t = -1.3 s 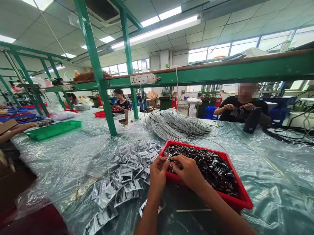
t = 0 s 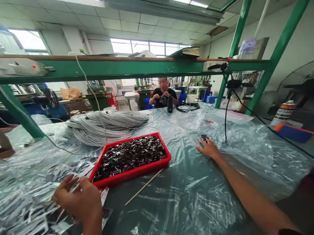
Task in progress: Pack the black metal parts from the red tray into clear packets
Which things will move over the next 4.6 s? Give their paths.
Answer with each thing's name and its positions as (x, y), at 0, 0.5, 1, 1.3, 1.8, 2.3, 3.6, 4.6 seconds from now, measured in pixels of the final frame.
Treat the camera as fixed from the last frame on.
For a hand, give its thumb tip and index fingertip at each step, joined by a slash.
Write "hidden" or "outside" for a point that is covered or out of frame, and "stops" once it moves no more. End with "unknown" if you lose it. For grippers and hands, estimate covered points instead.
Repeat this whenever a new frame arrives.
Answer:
small clear packet with printed card: (204, 140) (204, 141) (207, 134) (173, 179) outside (140, 225) (140, 223) (142, 218)
thin wooden stick: (144, 187) (144, 187) (144, 187) (144, 187) (146, 194) (141, 180) (142, 182) (143, 177)
left hand: (86, 181)/(72, 177) (89, 179)/(83, 175) (102, 218)/(101, 214) outside/(125, 229) outside/(126, 234) (144, 233)/(133, 217) (143, 224)/(135, 217) (144, 216)/(138, 209)
right hand: (197, 146)/(200, 140) (203, 142)/(204, 138) (206, 135)/(205, 131) (178, 163)/(177, 173) (154, 184)/(151, 187) (122, 197)/(137, 202) (122, 194)/(136, 200) (127, 184)/(139, 192)

